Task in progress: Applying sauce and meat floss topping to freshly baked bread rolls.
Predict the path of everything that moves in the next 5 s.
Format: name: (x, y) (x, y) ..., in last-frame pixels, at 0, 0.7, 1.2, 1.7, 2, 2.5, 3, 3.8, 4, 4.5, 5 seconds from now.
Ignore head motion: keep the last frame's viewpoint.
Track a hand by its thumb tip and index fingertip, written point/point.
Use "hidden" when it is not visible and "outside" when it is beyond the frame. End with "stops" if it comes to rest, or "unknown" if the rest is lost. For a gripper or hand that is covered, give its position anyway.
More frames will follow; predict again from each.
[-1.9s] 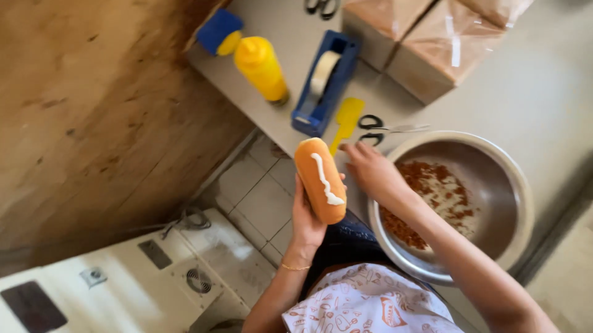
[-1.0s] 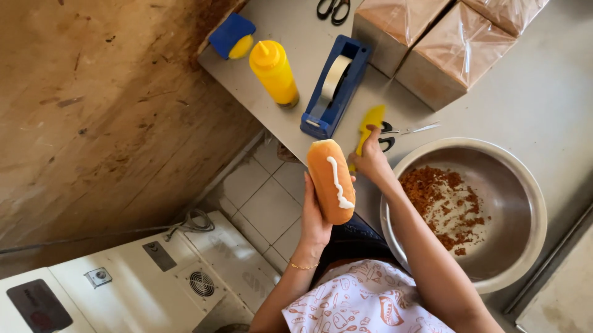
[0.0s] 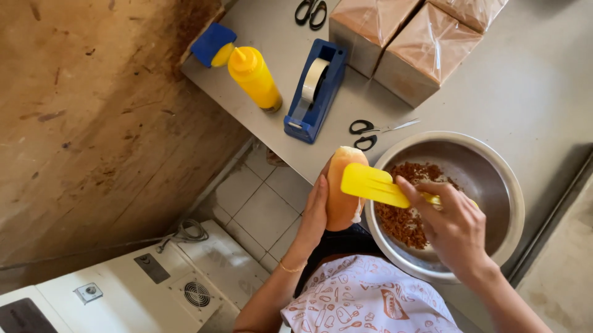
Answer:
oblong bread roll: (345, 189) (345, 193) (341, 181) (342, 184) (345, 186) (343, 184) (342, 177) (347, 177) stops
yellow plastic spatula: (397, 192) (397, 188) (386, 200) (386, 198) (392, 180) (395, 197) (402, 213) (390, 203) (384, 205) (382, 217) (386, 222)
left hand: (322, 178)/(342, 158) (323, 176)/(345, 176) (317, 165)/(342, 166) (321, 167)/(347, 169) (321, 168)/(348, 162) (320, 170)/(343, 168) (312, 165)/(338, 151) (316, 157)/(350, 154) (321, 159)/(348, 161) (319, 156)/(343, 156) (325, 161)/(346, 159)
right hand: (421, 198)/(401, 182) (426, 188)/(402, 177) (414, 205)/(394, 198) (405, 202)/(389, 188) (422, 189)/(397, 173) (425, 202)/(397, 189) (422, 221)/(401, 204) (408, 213)/(389, 198) (404, 212)/(387, 198) (406, 218)/(384, 206) (410, 228)/(387, 212)

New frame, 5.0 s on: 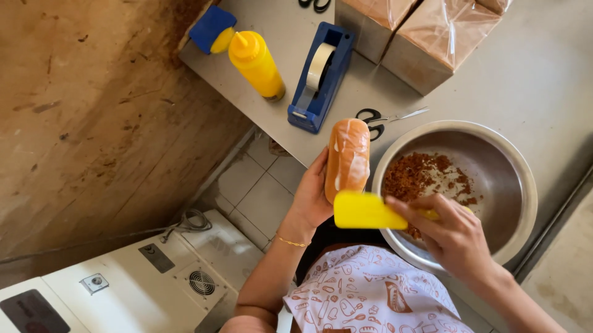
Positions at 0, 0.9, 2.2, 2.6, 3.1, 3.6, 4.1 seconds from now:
oblong bread roll: (347, 163) (355, 164) (362, 169) (361, 178) (353, 175) (351, 182) (355, 167)
yellow plastic spatula: (391, 213) (408, 175) (441, 178) (449, 168) (415, 207) (421, 204) (393, 188)
left hand: (328, 151)/(349, 149) (335, 152)/(346, 131) (350, 154)/(371, 155) (350, 164)/(372, 166) (331, 161)/(353, 166) (331, 167)/(351, 167) (337, 151)/(357, 158)
right hand: (415, 219)/(393, 202) (430, 176)/(407, 159) (457, 163)/(455, 163) (461, 161)/(457, 154) (434, 214)/(422, 196) (448, 210)/(428, 201) (413, 206)/(398, 199)

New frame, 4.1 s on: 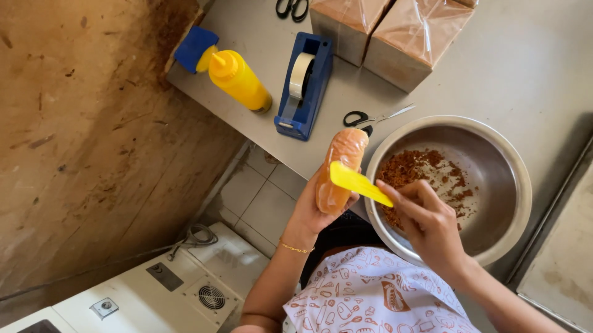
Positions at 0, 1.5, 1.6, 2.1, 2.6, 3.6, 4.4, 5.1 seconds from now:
oblong bread roll: (341, 172) (345, 187) (342, 188) (341, 194) (340, 192) (288, 184) (330, 167) (370, 177)
yellow plastic spatula: (376, 191) (402, 179) (416, 166) (415, 163) (405, 173) (333, 149) stops
stainless steel bowl of meat floss: (448, 192) (448, 192) (448, 192) (448, 192) (448, 192) (448, 192) (413, 186) (425, 184)
left hand: (323, 158)/(342, 163) (338, 176)/(354, 179) (337, 177)/(357, 182) (332, 181)/(358, 188) (342, 165)/(363, 178) (270, 180)/(295, 173) (313, 155)/(330, 151) (348, 165)/(364, 162)
right hand: (399, 206)/(384, 201) (408, 176)/(422, 167) (431, 158)/(423, 152) (435, 156)/(413, 152) (429, 177)/(412, 169) (336, 179)/(341, 163) (371, 191)/(365, 176) (416, 185)/(409, 173)

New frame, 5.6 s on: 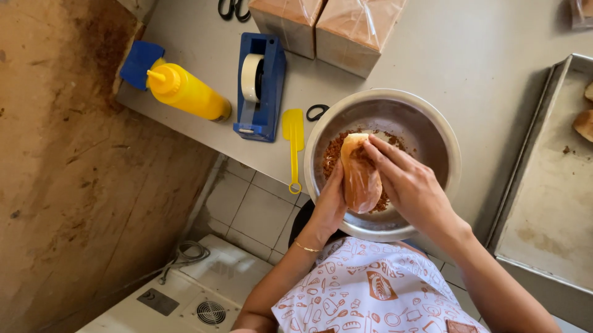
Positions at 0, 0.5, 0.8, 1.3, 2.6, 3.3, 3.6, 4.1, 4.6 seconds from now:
left hand: (339, 164)/(346, 151) (344, 166)/(352, 152) (345, 170)/(353, 156) (342, 164)/(352, 153) (339, 162)/(349, 153) (337, 163)/(350, 154) (340, 164)/(352, 155) (342, 168)/(351, 155) (343, 163)/(363, 160)
right hand: (384, 168)/(364, 145) (382, 164)/(374, 154) (384, 163)/(383, 159) (375, 174)/(374, 169) (374, 167)/(363, 162) (359, 175)/(379, 138) (359, 166)/(381, 129) (353, 156)/(374, 111) (355, 165)/(373, 110)

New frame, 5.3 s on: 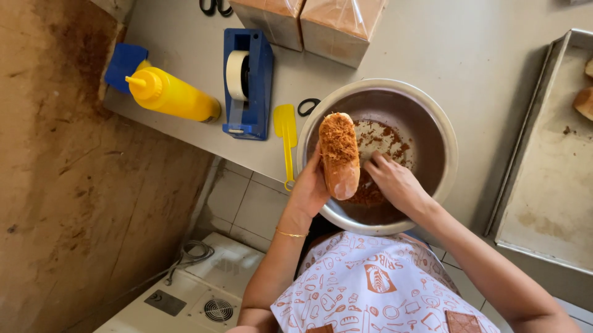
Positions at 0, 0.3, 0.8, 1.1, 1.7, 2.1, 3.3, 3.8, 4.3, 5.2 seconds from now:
oblong bread roll: (339, 156) (347, 157) (352, 156) (351, 156) (355, 159) (354, 157) (361, 166) (358, 159) (346, 154) (355, 155)
left hand: (315, 146)/(335, 142) (321, 149)/(342, 146) (328, 150)/(349, 147) (326, 148)/(349, 145) (329, 148)/(353, 146) (328, 149)/(353, 147) (334, 152)/(353, 149) (332, 144)/(357, 146) (321, 144)/(344, 144) (330, 146)/(355, 147)
right hand: (381, 174)/(368, 164) (383, 173)/(377, 160) (372, 170)/(363, 162) (366, 178)/(361, 174) (370, 170)/(364, 166) (360, 180)/(369, 158) (350, 155)/(370, 117) (347, 176)/(368, 128) (390, 171)/(389, 157) (372, 182)/(361, 179)

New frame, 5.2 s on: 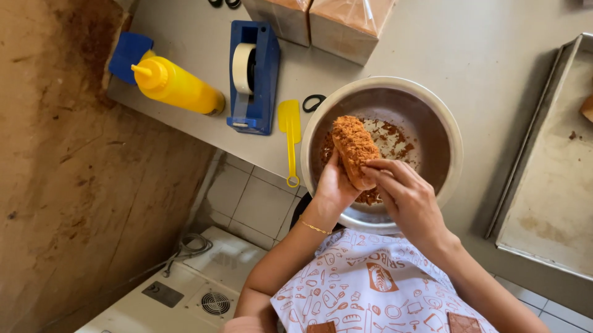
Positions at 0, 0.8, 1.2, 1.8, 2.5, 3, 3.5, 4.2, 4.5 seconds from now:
oblong bread roll: (357, 153) (357, 152) (359, 155) (356, 154) (354, 157) (359, 165) (361, 167) (363, 171) (366, 173)
left hand: (332, 144)/(357, 145) (332, 143)/(355, 145) (335, 145)/(361, 149) (333, 141)/(359, 146) (332, 143)/(355, 148) (337, 149)/(358, 153) (341, 147)/(359, 148) (343, 157)/(352, 145) (345, 158)/(353, 146)
right hand: (376, 180)/(365, 177) (368, 181)/(370, 177) (360, 177)/(384, 151) (371, 171)/(370, 164) (356, 180)/(385, 149) (366, 159)/(394, 136) (364, 149)/(394, 121) (380, 125)/(376, 110) (372, 147)/(365, 139)

